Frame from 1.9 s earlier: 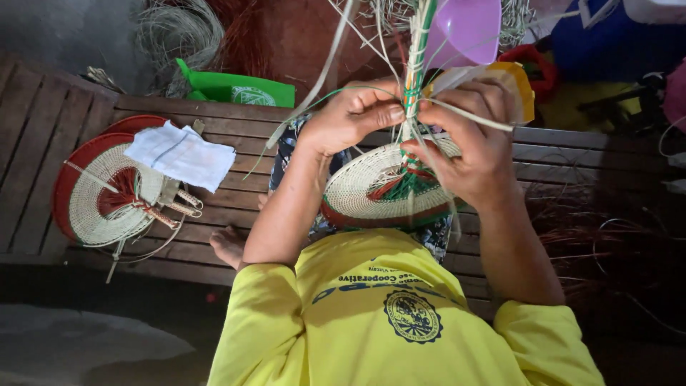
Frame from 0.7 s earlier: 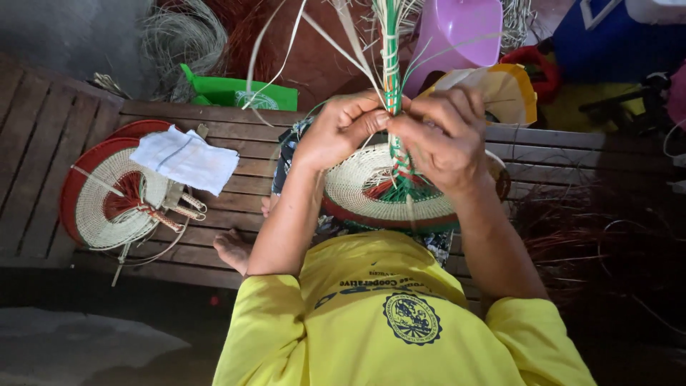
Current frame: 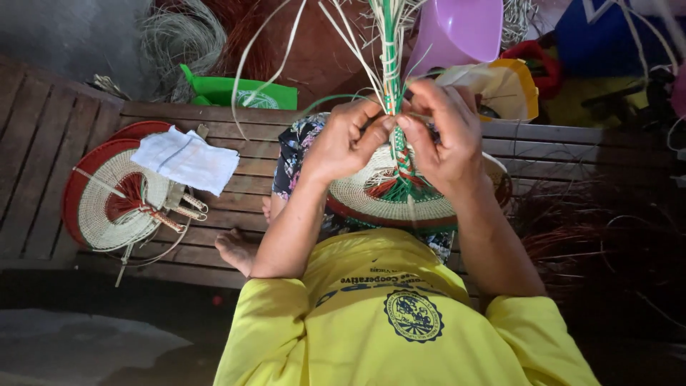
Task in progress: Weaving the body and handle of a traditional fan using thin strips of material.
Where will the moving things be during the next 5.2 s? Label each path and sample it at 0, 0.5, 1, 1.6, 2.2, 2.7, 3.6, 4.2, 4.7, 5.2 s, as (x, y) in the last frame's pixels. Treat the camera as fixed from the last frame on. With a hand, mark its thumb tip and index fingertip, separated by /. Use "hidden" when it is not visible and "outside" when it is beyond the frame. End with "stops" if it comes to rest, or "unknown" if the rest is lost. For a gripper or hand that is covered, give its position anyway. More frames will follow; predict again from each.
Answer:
woven fan with green trim and unfinished handle: (404, 175) (402, 172) (403, 146) (395, 146) (397, 150) (399, 149) (401, 144) (408, 171) (413, 161) (417, 162)
left hand: (397, 123)/(389, 134) (399, 114)/(397, 111) (395, 76)/(412, 73) (381, 94)/(395, 91) (381, 92)/(372, 108) (382, 99)/(372, 112) (378, 89)/(370, 93) (408, 122)/(430, 95) (414, 104)/(424, 99) (430, 112)/(433, 108)
right hand: (400, 115)/(403, 93) (414, 136)/(397, 136) (437, 85)/(435, 60) (408, 87)/(412, 54) (371, 110)/(374, 104) (381, 82)/(399, 73) (433, 84)/(431, 43) (430, 69)/(438, 86) (413, 110)/(414, 107) (432, 86)/(421, 95)

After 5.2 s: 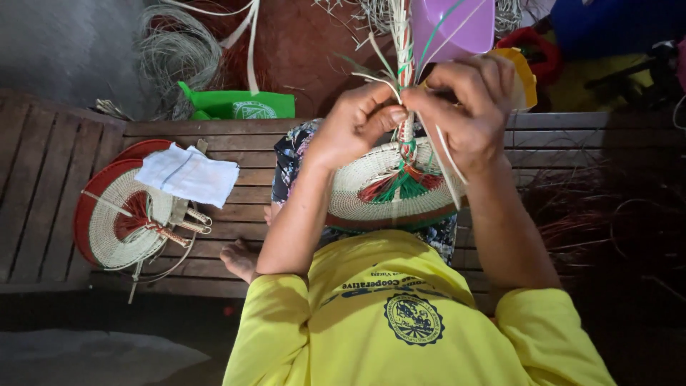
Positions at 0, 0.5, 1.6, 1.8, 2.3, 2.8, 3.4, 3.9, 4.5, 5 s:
woven fan with green trim and unfinished handle: (405, 164) (400, 166) (398, 161) (394, 162) (394, 161) (389, 166) (404, 157) (403, 162) stops
left hand: (414, 113)/(417, 109) (401, 105)/(401, 117) (393, 119)/(413, 104) (383, 110)/(398, 104) (379, 108)/(382, 119) (374, 118)/(385, 110) (369, 102)/(385, 71) (380, 128)/(395, 119) (390, 121)/(397, 117) (383, 110)/(385, 123)
right hand: (412, 88)/(403, 98) (404, 132)/(397, 132) (419, 64)/(416, 62) (402, 113)/(408, 76) (386, 125)/(384, 120) (378, 133)/(390, 128) (403, 90)/(405, 64) (412, 105)/(419, 74) (376, 99)/(388, 95) (386, 129)/(382, 123)

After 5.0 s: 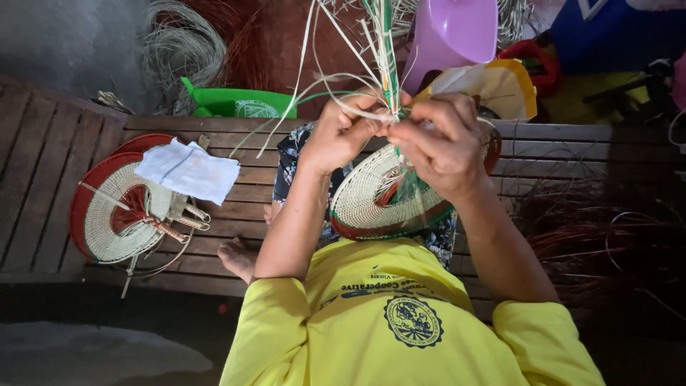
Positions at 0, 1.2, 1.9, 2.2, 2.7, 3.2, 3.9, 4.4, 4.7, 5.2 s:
woven fan with green trim and unfinished handle: (407, 166) (415, 171) (412, 171) (409, 169) (413, 174) (410, 178) (414, 178) (416, 180) (407, 182) (394, 168)
left hand: (392, 114)/(393, 126) (404, 126)/(412, 123) (392, 121)/(399, 118) (396, 118)/(399, 125) (391, 129)/(391, 134) (394, 136)/(389, 146) (402, 134)/(388, 149) (405, 136)/(402, 141) (394, 129)/(406, 122) (369, 129)/(386, 108)
right hand: (394, 133)/(391, 126) (414, 95)/(422, 103) (401, 134)/(403, 111) (401, 135)/(395, 139) (403, 125)/(397, 103) (398, 137)/(397, 112) (416, 121)/(408, 118) (409, 117)/(417, 121) (403, 166)/(393, 158) (421, 111)/(417, 94)

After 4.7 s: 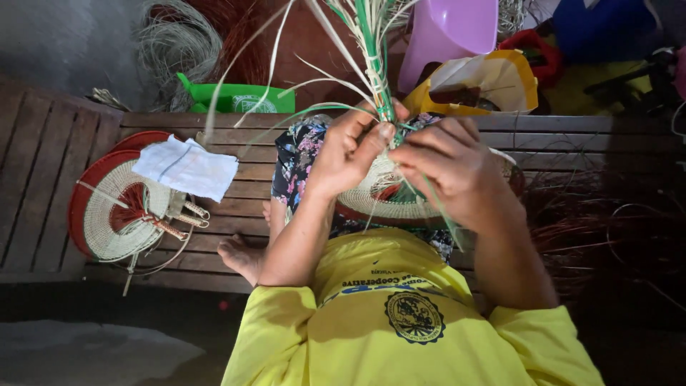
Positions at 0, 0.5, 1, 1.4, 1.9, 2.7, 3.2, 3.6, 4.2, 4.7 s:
woven fan with green trim and unfinished handle: (405, 177) (393, 163) (378, 164) (375, 169) (379, 168) (375, 170) (372, 173) (375, 162) (387, 151) (391, 163)
left hand: (392, 123)/(404, 116) (366, 123)/(383, 101) (355, 141)/(370, 116) (347, 132)/(349, 127) (340, 129)/(350, 120) (342, 134)/(344, 141) (335, 128)/(349, 119) (343, 127)/(344, 109) (356, 100)/(354, 95) (372, 115)/(380, 94)
right hand: (402, 161)/(391, 152) (419, 104)/(415, 86) (372, 83)/(380, 92) (352, 140)/(337, 111) (353, 137)/(337, 133) (339, 116)/(339, 113) (347, 183)/(340, 185) (359, 130)/(350, 120) (387, 89)/(378, 70) (399, 115)/(396, 97)

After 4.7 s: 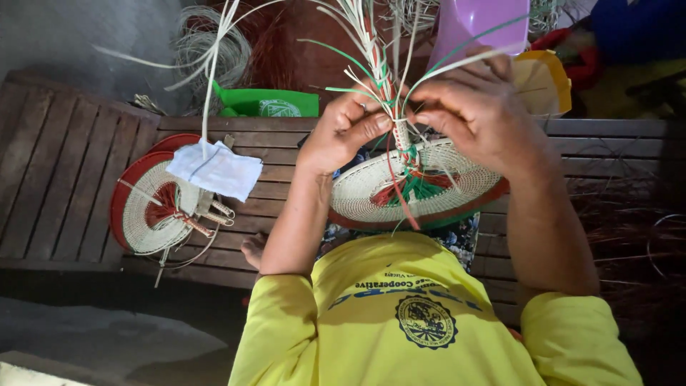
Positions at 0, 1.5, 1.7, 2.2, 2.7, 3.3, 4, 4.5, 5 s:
woven fan with green trim and unfinished handle: (409, 169) (422, 170) (424, 175) (419, 172) (421, 173) (421, 173) (432, 162) (421, 167) (408, 171)
left hand: (391, 122)/(400, 101) (404, 123)/(411, 119) (411, 128)/(414, 124) (405, 114)/(416, 117) (398, 126)/(410, 107) (408, 126)/(414, 120) (422, 102)/(429, 87) (409, 121)/(425, 93) (391, 125)/(391, 125)
right hand: (418, 121)/(416, 103) (402, 94)/(422, 77) (401, 99)/(424, 67) (407, 150)/(404, 147) (409, 120)/(405, 126) (405, 114)/(420, 109) (420, 108)/(434, 91) (442, 94)/(448, 100) (408, 128)/(401, 98)

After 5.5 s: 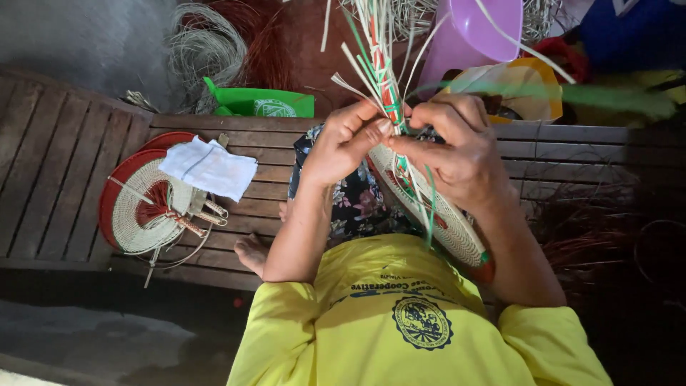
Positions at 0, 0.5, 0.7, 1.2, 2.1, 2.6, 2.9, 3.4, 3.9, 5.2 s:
woven fan with green trim and unfinished handle: (403, 172) (405, 172) (401, 170) (393, 175) (400, 157) (399, 153) (402, 153) (405, 153) (410, 170) (404, 169)
left hand: (391, 126)/(406, 113) (394, 129)/(399, 129) (383, 133)/(386, 140) (374, 131)/(389, 121) (384, 96)/(404, 78) (379, 91)/(391, 82) (385, 89)/(394, 81) (395, 94)/(407, 79) (402, 102)/(413, 102) (381, 115)/(402, 104)
right hand: (397, 140)/(389, 132) (389, 111)/(403, 101) (397, 121)/(391, 124) (391, 149)/(382, 148) (430, 74)/(442, 80) (387, 118)/(404, 75) (376, 95)/(383, 79) (394, 70)/(402, 69) (398, 112)/(396, 108) (404, 66)/(411, 66)

